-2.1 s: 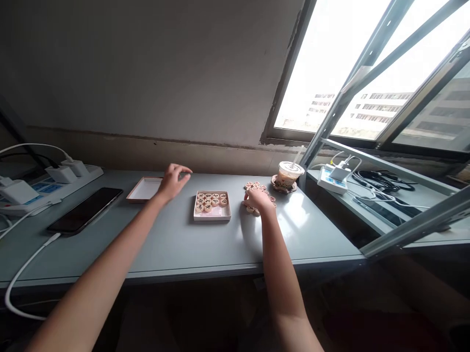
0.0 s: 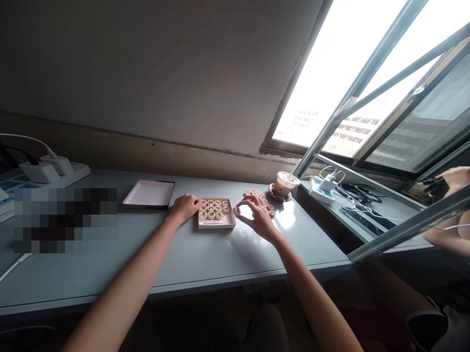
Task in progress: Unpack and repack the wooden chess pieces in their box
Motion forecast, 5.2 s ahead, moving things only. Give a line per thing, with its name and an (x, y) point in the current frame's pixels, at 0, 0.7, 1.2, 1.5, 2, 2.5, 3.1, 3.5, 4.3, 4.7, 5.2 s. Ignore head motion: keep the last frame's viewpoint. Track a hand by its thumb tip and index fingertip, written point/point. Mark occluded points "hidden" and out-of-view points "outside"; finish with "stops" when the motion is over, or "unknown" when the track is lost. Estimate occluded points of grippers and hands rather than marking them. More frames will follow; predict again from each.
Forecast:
round wooden chess piece: (236, 210) (227, 215) stops
round wooden chess piece: hidden hidden hidden (253, 227) (242, 209) (211, 215) (204, 222) stops
round wooden chess piece: hidden hidden hidden hidden hidden (256, 219) (256, 219) (253, 221) (218, 223) (212, 221) (212, 221)
round wooden chess piece: hidden hidden hidden hidden hidden hidden hidden hidden hidden (255, 211) (240, 211)
right hand: (237, 214)/(238, 208) (238, 212)/(236, 213) (263, 229)/(258, 225) (258, 229)/(256, 229) (245, 210)/(243, 206) (211, 220)/(210, 214) (217, 218)/(217, 221) (254, 222)/(253, 221) (217, 223)/(219, 225) (255, 215)/(253, 207) (240, 213)/(239, 207)

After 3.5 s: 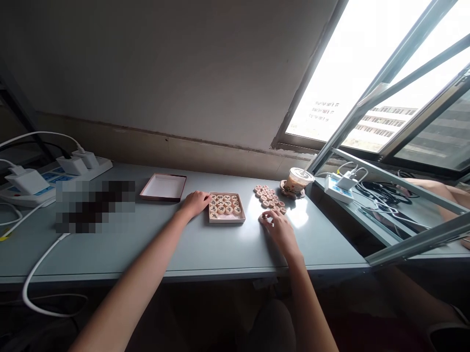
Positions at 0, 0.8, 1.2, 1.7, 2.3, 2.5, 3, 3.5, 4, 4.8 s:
round wooden chess piece: (262, 218) (227, 218) (221, 216) stops
round wooden chess piece: hidden hidden (264, 208) (249, 207) (237, 218) (230, 216) stops
round wooden chess piece: hidden hidden hidden hidden hidden hidden hidden (255, 198) (239, 210) (239, 217)
right hand: (263, 219)/(262, 218) (226, 218)/(228, 220) (265, 212)/(262, 204) (249, 209)/(248, 204) (236, 216)/(236, 216) (235, 221)/(235, 219) (264, 205)/(263, 196) (254, 200)/(255, 196) (241, 211)/(241, 209) (250, 217)/(246, 210)

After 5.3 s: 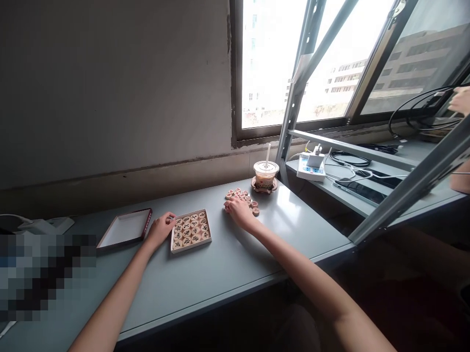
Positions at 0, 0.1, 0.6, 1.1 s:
round wooden chess piece: (227, 206) (217, 202) (179, 218) (180, 219)
right hand: (228, 207)/(224, 207) (215, 202)/(213, 199) (180, 217)/(180, 216) (213, 198)/(210, 192)

